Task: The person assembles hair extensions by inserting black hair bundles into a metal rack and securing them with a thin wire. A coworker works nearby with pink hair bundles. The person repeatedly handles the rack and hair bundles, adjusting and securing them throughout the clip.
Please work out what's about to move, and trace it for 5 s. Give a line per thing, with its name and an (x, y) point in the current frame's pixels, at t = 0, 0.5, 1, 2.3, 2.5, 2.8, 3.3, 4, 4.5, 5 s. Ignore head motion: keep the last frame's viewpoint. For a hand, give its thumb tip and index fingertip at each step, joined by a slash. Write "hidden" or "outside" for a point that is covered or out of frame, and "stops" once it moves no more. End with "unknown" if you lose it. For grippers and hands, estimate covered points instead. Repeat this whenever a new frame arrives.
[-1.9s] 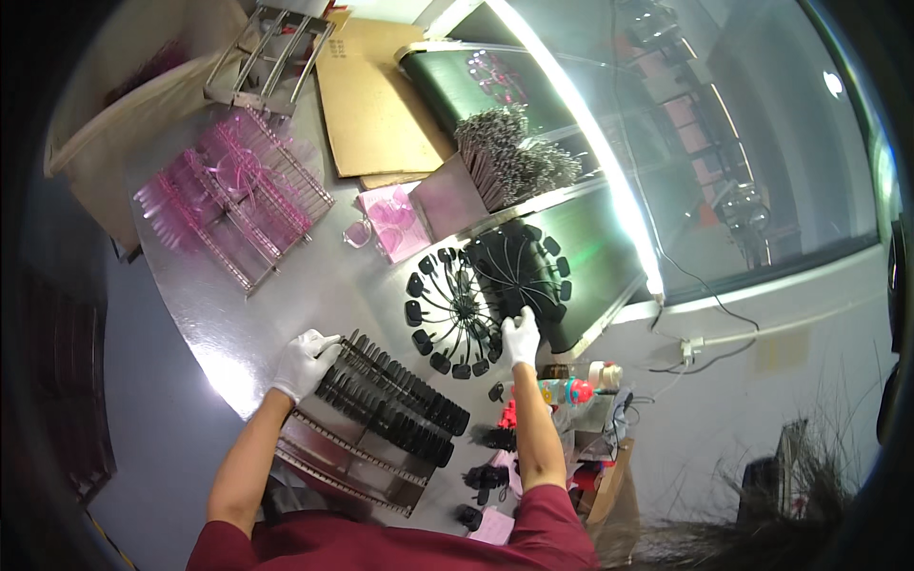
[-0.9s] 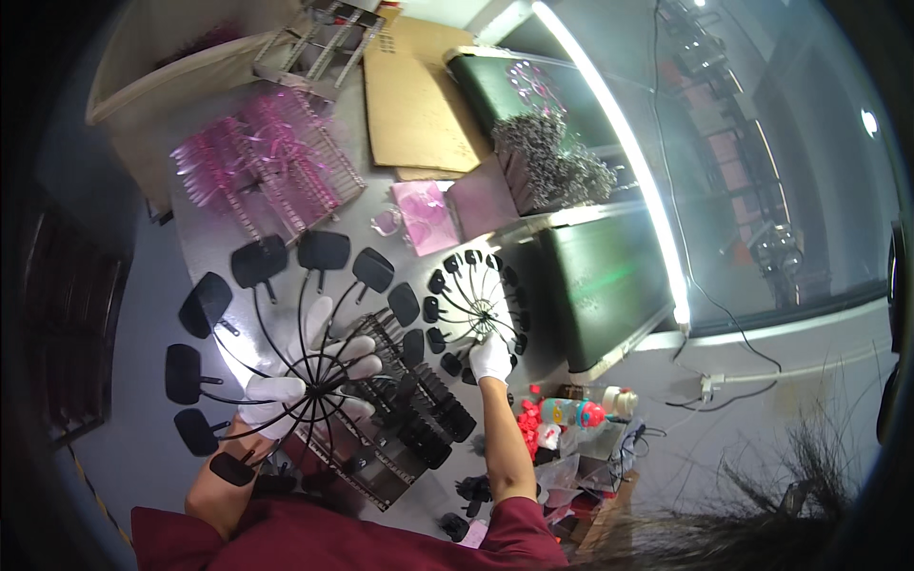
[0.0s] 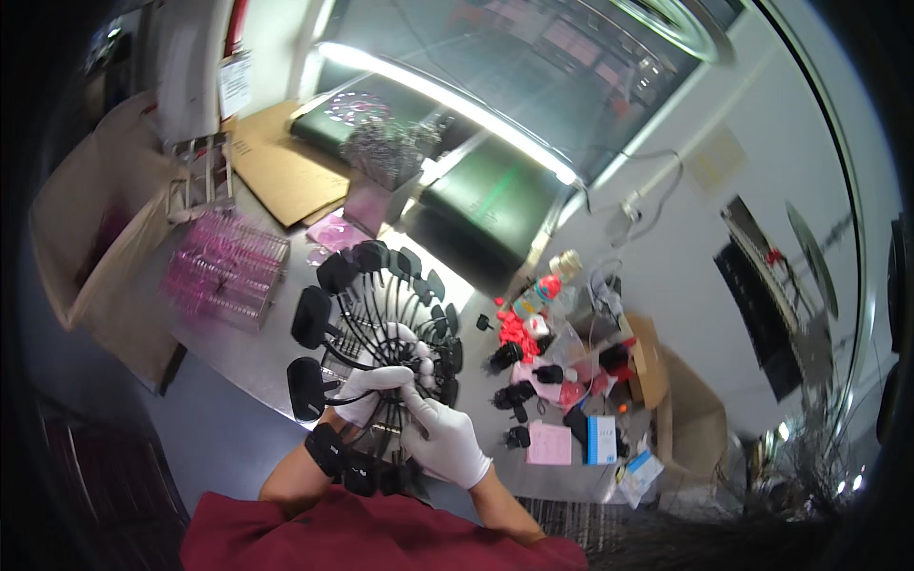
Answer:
black spoked wheel of lenses: (386, 365) (384, 466) (438, 475) (348, 422) (320, 445) (324, 424) (374, 412) (522, 454) (471, 452) (418, 429)
black spoked wheel of lenses: (396, 355) (358, 456) (395, 469) (334, 415) (324, 450) (326, 427) (356, 405) (501, 449) (449, 446) (404, 424)
stack of black lenses: hidden hidden hidden hidden hidden (346, 453) (463, 469) (454, 499) (407, 498) (402, 483)
left hand: (401, 375)/(408, 338) (340, 484)/(366, 443) (388, 507)/(400, 467) (300, 462)/(324, 433) (291, 465)/(321, 436) (279, 439)/(316, 408) (311, 443)/(330, 391) (468, 420)/(454, 423) (387, 410)/(419, 390) (359, 394)/(370, 361)
right hand: (415, 422)/(403, 386) (450, 437)/(446, 421) (510, 452)/(509, 441) (421, 434)/(432, 400) (380, 409)/(387, 379) (372, 468)/(378, 444) (463, 490)/(465, 467) (449, 495)/(423, 488) (394, 509)/(383, 495) (356, 499)/(356, 483)

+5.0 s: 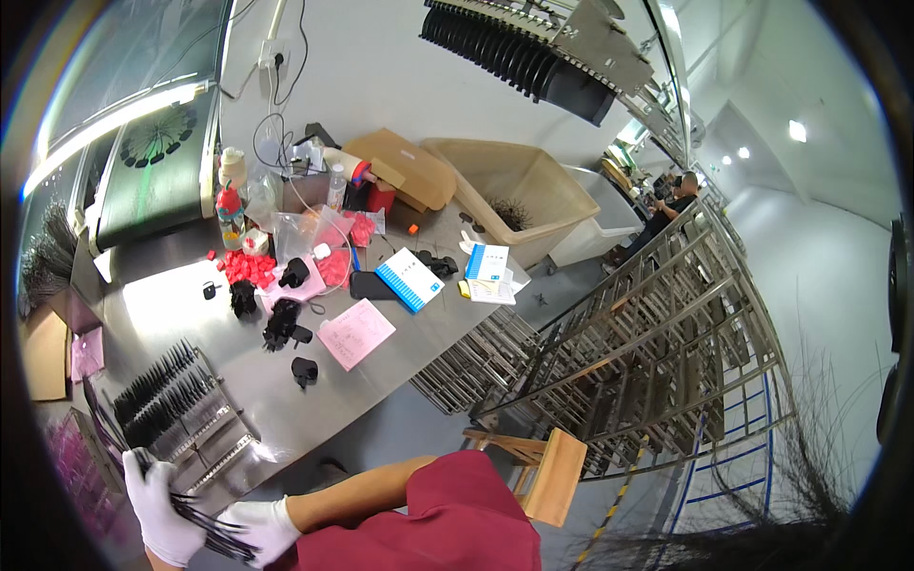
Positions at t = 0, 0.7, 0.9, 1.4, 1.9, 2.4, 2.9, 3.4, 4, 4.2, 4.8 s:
black spoked wheel of lenses: (169, 497) (164, 501) (113, 520) (153, 531) (173, 544) (132, 517) (408, 178) hidden hidden hidden hidden
black spoked wheel of lenses: (171, 494) (166, 498) (116, 517) (153, 527) (173, 541) (133, 515) (408, 178) hidden hidden hidden hidden
stack of black lenses: (249, 518) (224, 509) (217, 506) (209, 501) (229, 529) (265, 500) (307, 465) (263, 503) (208, 503) (170, 454) (163, 473)
left hand: (163, 482)/(140, 455) (154, 487)/(115, 460) (122, 505)/(103, 486) (154, 526)/(125, 511) (169, 552)/(141, 533) (133, 498)/(113, 473) (306, 467)/(283, 414) (274, 503)/(240, 479) (213, 511)/(204, 474) (224, 513)/(197, 492) (226, 519)/(194, 503)
right hand: (251, 556)/(240, 542) (229, 543)/(219, 533) (222, 528)/(210, 517) (212, 521)/(204, 509) (230, 524)/(212, 512) (288, 477)/(274, 470) (296, 471)/(282, 447) (267, 526)/(229, 492) (212, 510)/(187, 489) (173, 450)/(161, 440) (173, 481)/(144, 453)

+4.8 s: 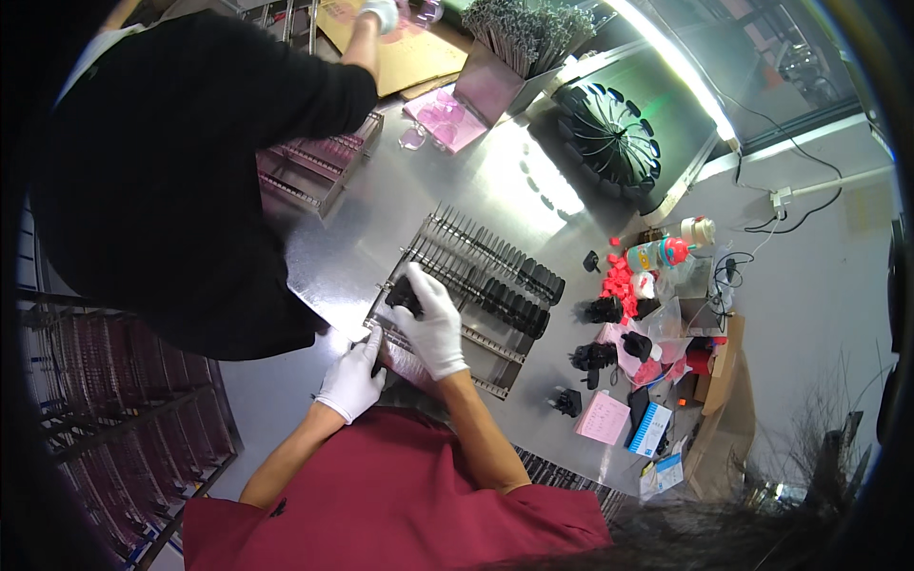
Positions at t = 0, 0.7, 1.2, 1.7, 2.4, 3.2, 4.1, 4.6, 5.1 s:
metal rack of black lenses: (468, 300) (468, 300) (468, 300) (468, 300) (468, 300) (459, 301) (527, 358) stops
stack of black lenses: (403, 295) (459, 386) (482, 337) (518, 363) hidden hidden hidden hidden hidden
thin metal wire: hidden hidden hidden hidden hidden (639, 46) (411, 254) (416, 284) (411, 289)
left hand: (380, 373)/(374, 327) (471, 410)/(460, 329) (412, 348)/(440, 319) (448, 350)/(476, 330) (545, 162)/(545, 140) (623, 42)/(619, 34) (400, 194)/(395, 195) (385, 207)/(378, 213) (379, 192)/(373, 200)
right hand: (399, 309)/(413, 263) (448, 412)/(464, 366) (471, 341)/(479, 322) (506, 378)/(529, 343) (471, 362)/(471, 328) (452, 382)/(458, 366) (527, 421)/(540, 436) (532, 420)/(545, 435) (537, 417)/(550, 433)

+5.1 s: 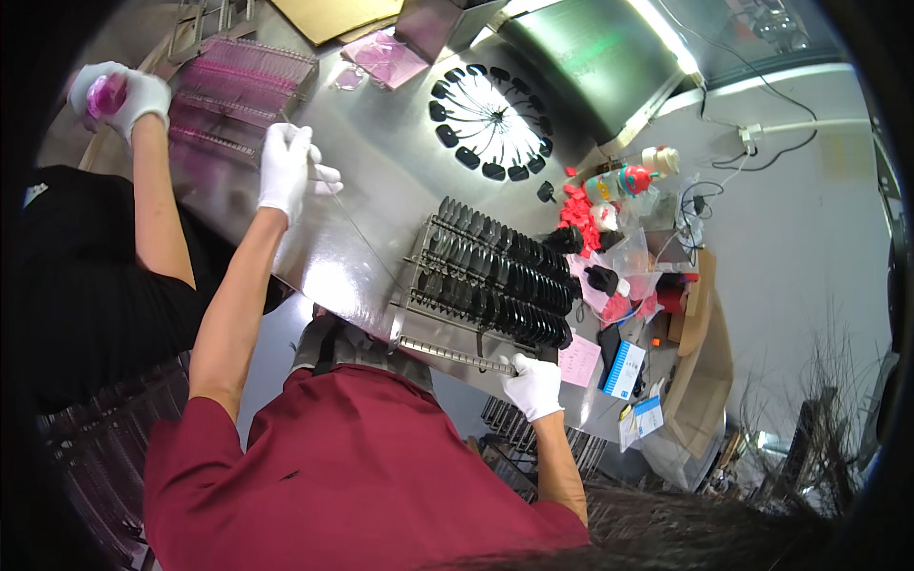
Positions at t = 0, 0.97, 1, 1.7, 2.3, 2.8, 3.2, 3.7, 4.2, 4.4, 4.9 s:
metal rack of black lenses: (486, 288) (493, 278) (494, 279) (497, 272) (501, 267) (497, 261) (457, 258) (445, 252) (449, 251) (445, 252) (441, 251)
thin metal wire: (350, 226) (386, 268) (384, 266) (360, 254) (386, 253) (382, 252) (345, 252) (343, 251) (388, 261) (390, 261) (404, 267)
left hand: (310, 129)/(305, 138) (337, 236)/(344, 239) (337, 234)/(344, 237) (310, 222)/(313, 217) (318, 219)/(331, 228) (325, 222)/(334, 220) (307, 220)/(310, 220) (290, 223)/(291, 221) (338, 243)/(340, 245) stops
right hand: (500, 359)/(516, 375) (510, 354)/(523, 359) (509, 354)/(523, 358) (513, 348)/(528, 350) (522, 345)/(535, 348) (517, 340)/(532, 343) (466, 340)/(484, 344) (462, 336)/(478, 337) (462, 330)/(484, 334) (461, 333)/(479, 334) (444, 336)/(463, 337)

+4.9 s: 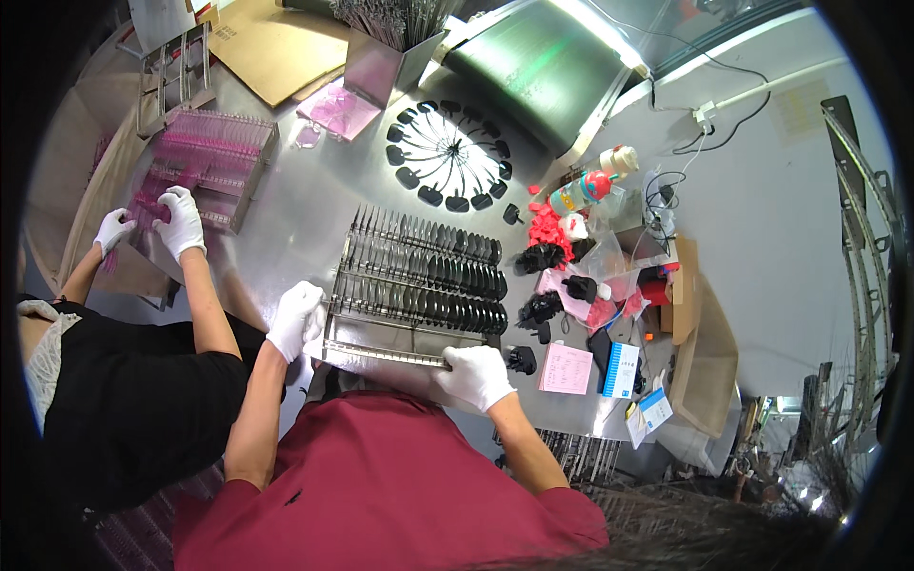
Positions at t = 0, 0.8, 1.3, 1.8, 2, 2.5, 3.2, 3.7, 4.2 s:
stack of black lenses: (540, 257) (540, 257) (540, 257) (540, 257) (540, 257) (540, 257) (529, 256) (526, 259) (511, 317)
left hand: (317, 291)/(318, 295) (315, 307)/(317, 292) (317, 309)/(318, 296) (320, 305)/(320, 290) (319, 306)/(319, 291) (319, 304)/(319, 290) (314, 306)/(316, 290) (314, 304)/(309, 284) (494, 298)/(508, 284)
right hand: (433, 369)/(451, 367) (548, 282)/(560, 266) (554, 253)/(559, 250) (541, 270)/(551, 230) (535, 278)/(541, 237) (523, 263)/(537, 239) (525, 273)/(534, 235) (523, 266)/(530, 248) (493, 327)/(493, 282)

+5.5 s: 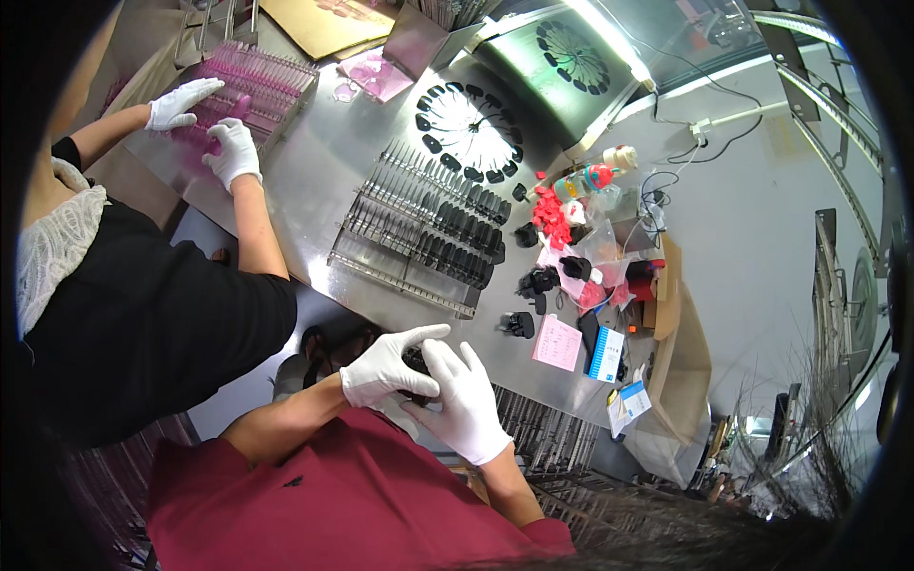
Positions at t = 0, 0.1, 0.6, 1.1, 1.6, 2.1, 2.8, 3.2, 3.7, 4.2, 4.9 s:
stack of black lenses: (421, 365) (414, 366) (447, 351) (392, 269) (340, 262) (425, 294) (462, 293) (447, 302) (479, 309) (484, 310) (441, 297)
left hand: (433, 398)/(445, 337) (426, 392)/(435, 332) (408, 370)/(414, 339) (387, 375)/(382, 355) (360, 380)/(361, 363) (348, 372)/(346, 343) (384, 313)/(402, 279) (364, 297)/(355, 247) (401, 316)/(415, 276) (407, 312)/(427, 296) (374, 301)/(401, 291)
right hand: (408, 405)/(422, 351) (404, 400)/(419, 349) (426, 374)/(437, 333) (395, 280)/(392, 263) (334, 268)/(341, 230) (416, 316)/(435, 271) (451, 305)/(451, 286) (422, 314)/(427, 280) (464, 335)/(479, 298) (470, 338)/(481, 300) (433, 325)/(445, 285)

